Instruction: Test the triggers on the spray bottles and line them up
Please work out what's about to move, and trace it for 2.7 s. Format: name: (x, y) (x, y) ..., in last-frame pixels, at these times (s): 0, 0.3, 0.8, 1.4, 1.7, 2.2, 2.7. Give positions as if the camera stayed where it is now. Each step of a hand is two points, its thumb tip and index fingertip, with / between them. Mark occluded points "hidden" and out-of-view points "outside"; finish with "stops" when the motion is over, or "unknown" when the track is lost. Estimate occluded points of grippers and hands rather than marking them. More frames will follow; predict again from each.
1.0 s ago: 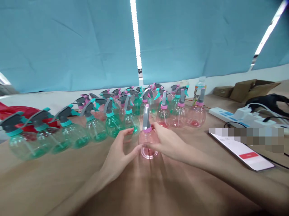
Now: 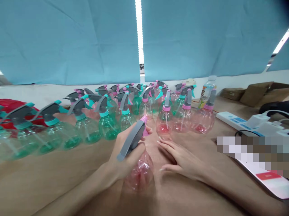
pink spray bottle with grey trigger head: (138, 161) (137, 158) (136, 154) (137, 152) stops
left hand: (142, 143)/(149, 135) (143, 144)/(145, 142) (145, 141)/(150, 130) (146, 138)/(152, 129) stops
right hand: (161, 169)/(157, 144) (162, 162)/(158, 144) stops

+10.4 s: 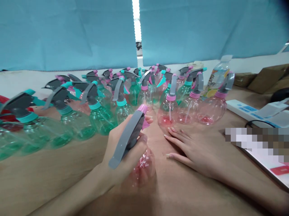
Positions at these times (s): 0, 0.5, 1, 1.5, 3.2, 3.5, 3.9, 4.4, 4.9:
left hand: (149, 135)/(154, 122) (151, 135)/(156, 124) (150, 135)/(155, 125) (151, 133)/(154, 126) (143, 135)/(146, 131) unknown

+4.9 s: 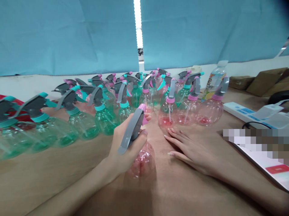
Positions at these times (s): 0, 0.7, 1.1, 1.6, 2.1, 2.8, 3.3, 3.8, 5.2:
pink spray bottle with grey trigger head: (140, 147) (141, 147) (140, 147) (139, 150) (140, 152) (141, 154) (148, 154) (162, 152) (148, 113)
left hand: (145, 132)/(149, 122) (145, 131)/(144, 130) (146, 131)/(144, 130) (146, 133)/(147, 133) unknown
right hand: (168, 154)/(165, 137) (168, 154)/(165, 138) (168, 155)/(165, 137) (167, 156)/(164, 137) (167, 156)/(165, 138) (165, 163)/(161, 143) (153, 188)/(150, 143) (158, 172)/(161, 143) (150, 122)/(151, 103)

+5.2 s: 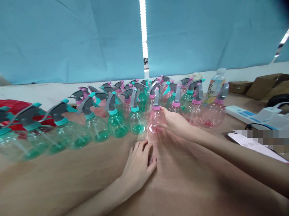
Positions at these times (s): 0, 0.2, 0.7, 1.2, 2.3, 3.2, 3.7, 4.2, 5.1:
pink spray bottle with grey trigger head: (176, 109) (176, 109) (176, 109) (176, 109) (176, 109) (175, 111) (178, 123) (168, 154) (149, 146)
left hand: (153, 157)/(154, 148) (153, 157)/(154, 148) (153, 157)/(154, 147) (153, 157)/(154, 148) (153, 156)/(153, 147) (153, 156)/(154, 147) (154, 154)/(155, 146) (176, 150)/(166, 121) (150, 133)/(155, 114)
right hand: (158, 124)/(159, 106) (158, 122)/(159, 106) (159, 120)/(157, 103) (159, 123)/(159, 104) (180, 118)/(181, 111) (170, 115)/(176, 107) (171, 131)/(178, 120) (154, 176)/(162, 151) (168, 174)/(162, 147)

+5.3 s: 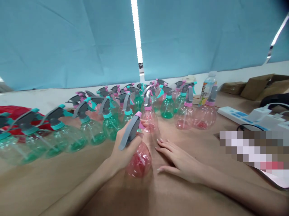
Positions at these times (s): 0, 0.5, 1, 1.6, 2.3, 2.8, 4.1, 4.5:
left hand: (141, 136)/(147, 123) (141, 136)/(146, 125) (140, 135)/(143, 131) (141, 134)/(143, 118) (142, 133)/(146, 120) (142, 134)/(147, 123) (142, 134)/(144, 117) (141, 135)/(145, 122)
right hand: (158, 172)/(156, 149) (159, 169)/(156, 148) (160, 169)/(156, 148) (161, 167)/(158, 148) (163, 165)/(158, 146) stops

